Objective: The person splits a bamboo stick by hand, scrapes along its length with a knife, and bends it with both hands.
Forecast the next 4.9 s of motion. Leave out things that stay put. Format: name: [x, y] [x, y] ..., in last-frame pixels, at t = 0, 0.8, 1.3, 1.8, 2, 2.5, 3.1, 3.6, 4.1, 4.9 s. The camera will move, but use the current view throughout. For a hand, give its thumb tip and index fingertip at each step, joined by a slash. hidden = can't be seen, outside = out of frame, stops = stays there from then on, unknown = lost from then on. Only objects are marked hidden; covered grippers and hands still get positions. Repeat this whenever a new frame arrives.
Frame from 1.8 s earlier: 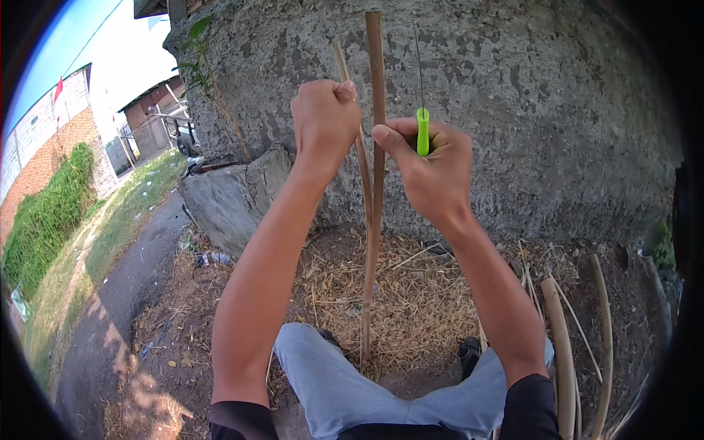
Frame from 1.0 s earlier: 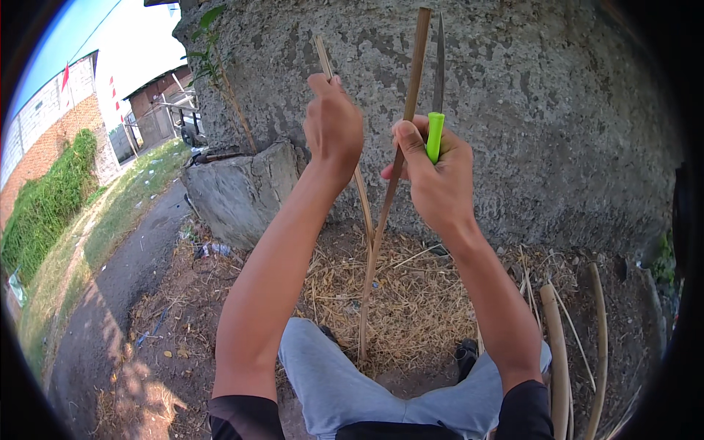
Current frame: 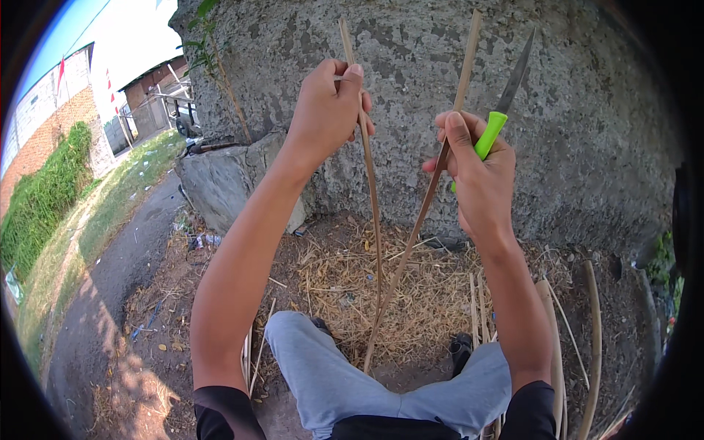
green-handled knife: [498, 114] [660, 126] [601, 319] [520, 382] [489, 402] [467, 402] [469, 401] [571, 415] [593, 325] [542, 233]
split bamboo stick: [391, 258] [456, 147] hidden hidden hidden hidden hidden hidden hidden hidden
flat bamboo strip: hidden [509, 315] [509, 315] [509, 315] [509, 315] [501, 348] [501, 345] [566, 314] [509, 257] [414, 223]
left hand: [351, 63]/[349, 79] [328, 224]/[331, 214] [221, 381]/[220, 383] [282, 371]/[280, 370] [287, 377]/[284, 376] [284, 390]/[279, 389] [275, 413]/[269, 411] [264, 420]/[257, 414] [303, 315]/[292, 294] [396, 241]/[400, 242]
right hand: [455, 113]/[437, 120] [646, 92]/[637, 84] [592, 308]/[588, 304] [510, 384]/[508, 388] [479, 403]/[479, 408] [454, 403]/[459, 408] [465, 403]/[467, 406] [563, 411]/[558, 418] [579, 336]/[578, 340] [521, 231]/[509, 236]

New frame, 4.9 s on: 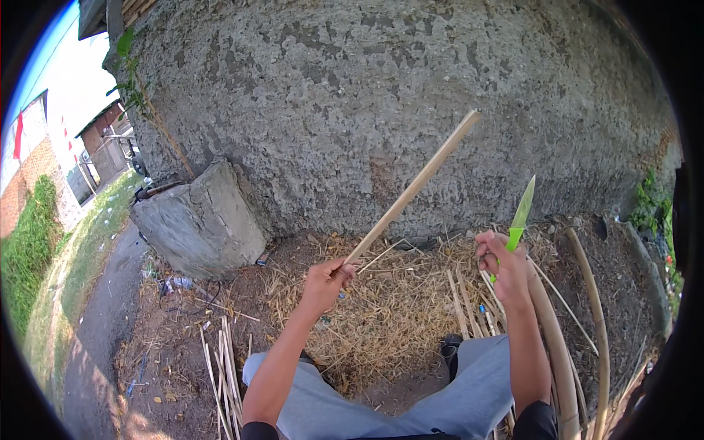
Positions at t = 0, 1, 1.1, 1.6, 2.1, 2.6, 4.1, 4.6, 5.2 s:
green-handled knife: [517, 229] [412, 278] [411, 280] [387, 302] [384, 302] [403, 292] [384, 298] [441, 264] [486, 250]
flat bamboo strip: [368, 240] [388, 258] [387, 258] [368, 272] [365, 276] [391, 267] [372, 261] [421, 252] [420, 262]
left hand: [350, 266]/[356, 266] [389, 288]/[384, 274] [384, 280]/[377, 263] [361, 265]/[363, 268] [336, 256]/[340, 260] [368, 269]/[360, 255] [340, 264]/[349, 272] [359, 273]/[343, 261] [360, 296]/[354, 280]
right hand: [492, 232]/[479, 238] [392, 286]/[396, 287] [391, 287]/[396, 287] [382, 306]/[383, 301] [382, 309]/[382, 301] [392, 294]/[404, 301] [381, 306]/[381, 300] [417, 264]/[417, 268] [464, 244]/[460, 247]

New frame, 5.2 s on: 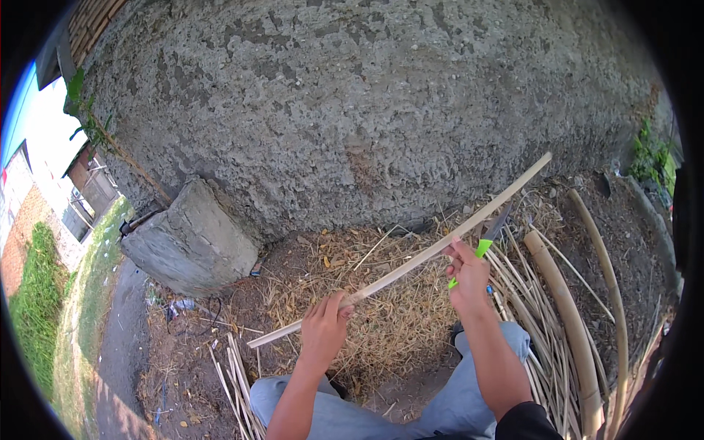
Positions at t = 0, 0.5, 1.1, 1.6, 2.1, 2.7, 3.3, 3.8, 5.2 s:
green-handled knife: [486, 242] [377, 295] [404, 265] [373, 319] [364, 357] [361, 365] [380, 326] [363, 363] [423, 261]
flat bamboo strip: [412, 264] [350, 293] [354, 319] [349, 322] [356, 322] [359, 324] [356, 327] [367, 322] [363, 363]
left hand: [351, 309]/[341, 293] [305, 365]/[295, 361] [322, 395]/[318, 394] [325, 400]/[327, 397] [325, 406]/[333, 405] [333, 405]/[343, 406] [332, 404]/[341, 406] [335, 408]/[344, 411] outside
right hand: [461, 238]/[457, 240] [384, 307]/[385, 295] [404, 278]/[409, 273] [373, 334]/[378, 322] [370, 368]/[373, 355] [366, 378]/[370, 364] [381, 339]/[389, 327] [370, 369]/[376, 358] [418, 277]/[424, 275]

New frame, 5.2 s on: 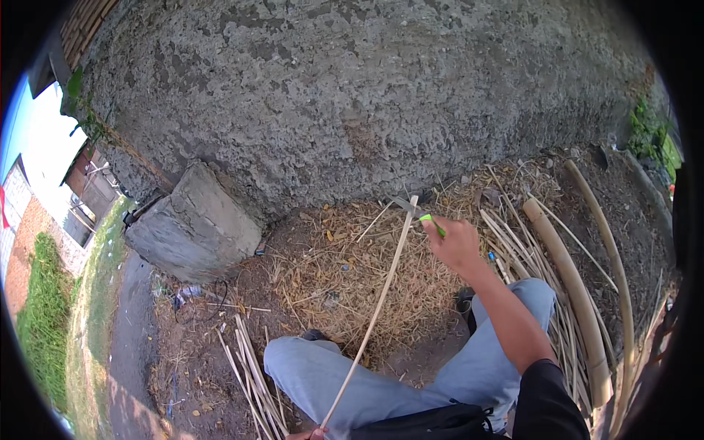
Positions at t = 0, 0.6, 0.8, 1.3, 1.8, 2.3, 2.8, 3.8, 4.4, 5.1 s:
green-handled knife: [424, 217] [429, 217] [426, 220] [398, 284] [389, 315] [381, 327] [375, 338] [404, 287] [402, 287] [391, 302]
flat bamboo strip: [371, 327] [367, 329] [364, 314] [384, 304] [357, 279] [378, 290] [391, 288] [379, 275] stops
left hand: [318, 428]/outside [317, 427]/[316, 422] [319, 421]/[316, 417] [343, 404]/[341, 405] [340, 362]/[339, 364] [361, 364]/[359, 360] [358, 360]/[354, 356] [355, 367]/[355, 363] [352, 372]/[353, 372] [351, 371]/[350, 375]
right hand: [420, 233]/[425, 231] [433, 221]/[432, 233] [432, 225]/[430, 231] [404, 295]/[405, 286] [394, 321]/[396, 309] [385, 336]/[388, 323] [380, 347]/[385, 333] [400, 305]/[406, 295] [403, 298]/[411, 288] [394, 310]/[402, 302]

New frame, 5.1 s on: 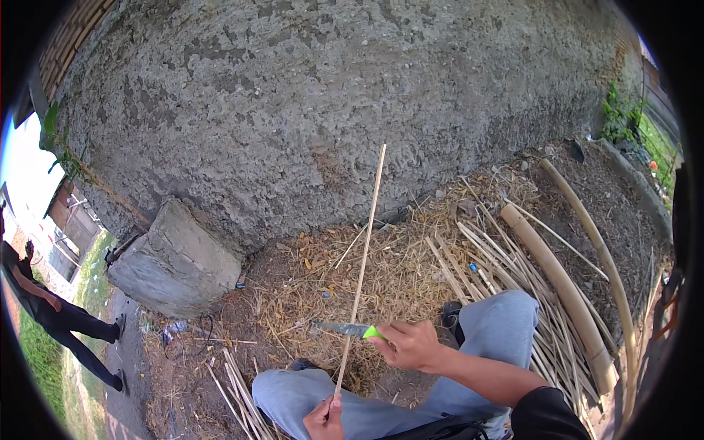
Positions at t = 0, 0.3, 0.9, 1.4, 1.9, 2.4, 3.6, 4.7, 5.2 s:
green-handled knife: [368, 331] [380, 308] [402, 259] [400, 273] [392, 287] [416, 258] [386, 291] [398, 278] [418, 254]
flat bamboo strip: [356, 302] [359, 310] [365, 332] [360, 347] [352, 350] [349, 352] [348, 361] [356, 369] [323, 362]
left hand: [337, 401]/[337, 404] [338, 409]/[338, 413] [331, 437]/[329, 434] outside outside outside outside outside outside
right hand: [373, 339]/[380, 330] [383, 316]/[391, 309] [406, 268]/[412, 263] [404, 276]/[409, 275] [395, 292]/[401, 288] [419, 265]/[419, 270] [390, 295]/[396, 293] [400, 284]/[404, 282] [420, 259]/[427, 270]

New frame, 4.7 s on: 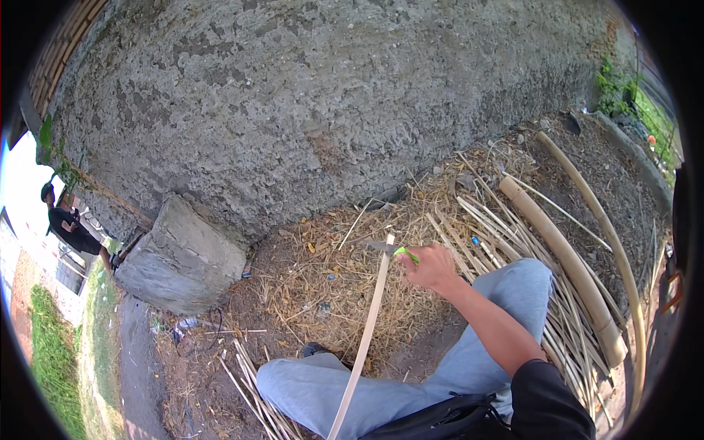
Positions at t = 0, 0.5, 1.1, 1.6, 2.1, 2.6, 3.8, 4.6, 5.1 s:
green-handled knife: [398, 251] [417, 225] [385, 272] [368, 312] [363, 346] [367, 306] [393, 257] [399, 252] [361, 347]
flat bamboo strip: [364, 346] [331, 341] [342, 332] [350, 336] [359, 320] [360, 326] [366, 359] [333, 341] [348, 328]
left hand: outside outside outside outside [347, 419]/[360, 424] [353, 420]/[364, 428] outside outside [340, 427]/[344, 436]
right hand: [401, 255]/[405, 254] [419, 230]/[427, 241] [390, 280]/[391, 275] [375, 320]/[376, 313] [370, 353]/[368, 341] [370, 322]/[374, 311] [398, 264]/[406, 264] [403, 261]/[409, 258] [367, 354]/[365, 344]

